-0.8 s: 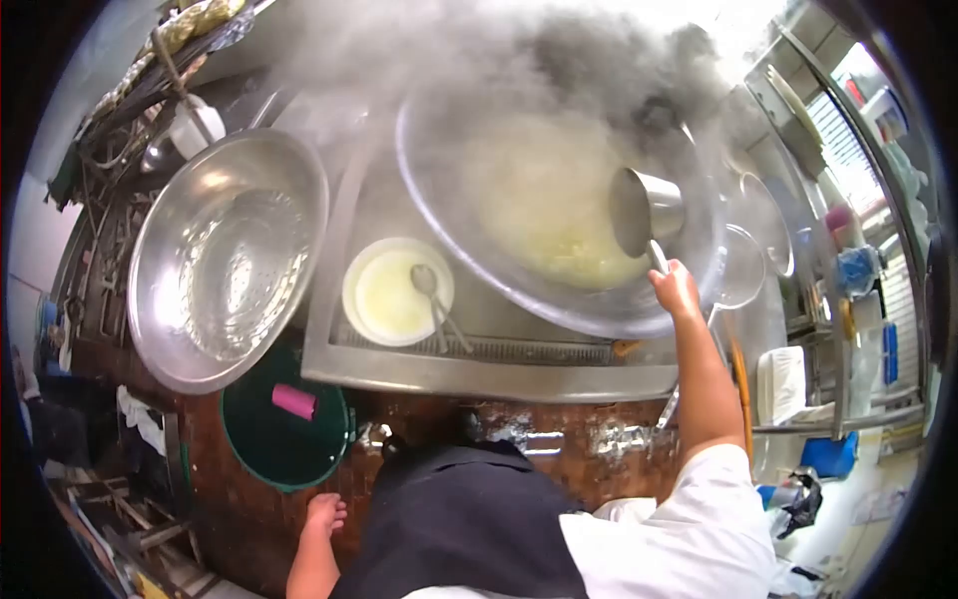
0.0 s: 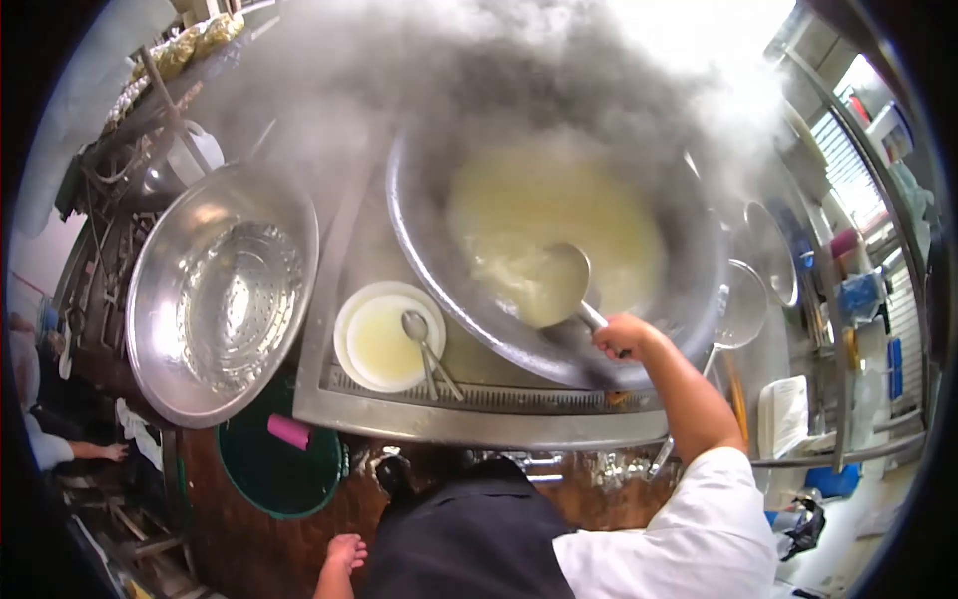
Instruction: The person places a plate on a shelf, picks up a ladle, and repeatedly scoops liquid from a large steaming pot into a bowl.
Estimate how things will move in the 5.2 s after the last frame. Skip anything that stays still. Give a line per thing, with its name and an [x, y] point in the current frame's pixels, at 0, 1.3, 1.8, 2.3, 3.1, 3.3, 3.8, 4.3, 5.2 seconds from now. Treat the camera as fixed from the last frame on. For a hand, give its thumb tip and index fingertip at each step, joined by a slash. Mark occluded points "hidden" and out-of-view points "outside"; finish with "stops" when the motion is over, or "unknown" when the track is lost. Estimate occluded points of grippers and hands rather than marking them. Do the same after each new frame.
large steel ladle: [557, 285] [494, 300] [487, 298] [460, 284] [644, 272] [594, 277] [527, 281] [503, 281] [480, 287]
left hand: [356, 532]/[358, 532] [323, 495]/[324, 497] [320, 492]/[320, 495] [320, 493]/[322, 494] [343, 519]/[345, 519] [350, 515]/[353, 515] [335, 504]/[335, 505] [332, 486]/[334, 491] [320, 479]/[324, 484]
right hand: [594, 340]/[598, 338] [507, 426]/[519, 407] [511, 427]/[521, 403] [509, 406]/[522, 372] [649, 317]/[652, 313] [617, 332]/[618, 333] [579, 370]/[576, 361] [532, 399]/[539, 379] [508, 408]/[525, 388]

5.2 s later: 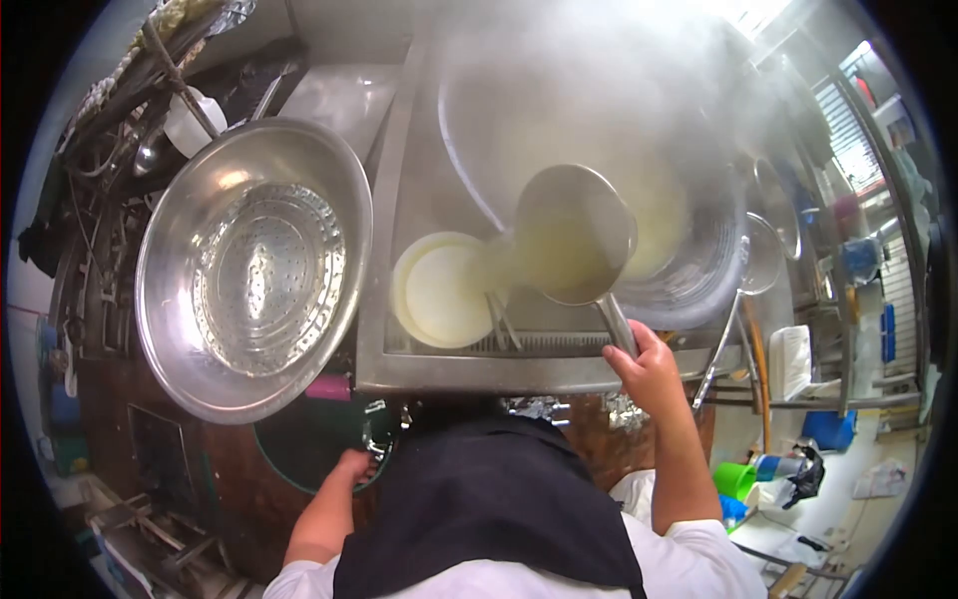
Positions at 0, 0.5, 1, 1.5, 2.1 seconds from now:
large steel ladle: [573, 235] [564, 233] [604, 172] [710, 206] [615, 236]
left hand: [373, 450]/[377, 454] [372, 455]/[374, 457] [379, 459]/[380, 461] [407, 496]/[408, 497] [418, 496]/[419, 495]
right hand: [610, 349]/[619, 329] [612, 348]/[624, 317] [641, 295]/[651, 274] [713, 247]/[715, 246] [656, 289]/[656, 285]

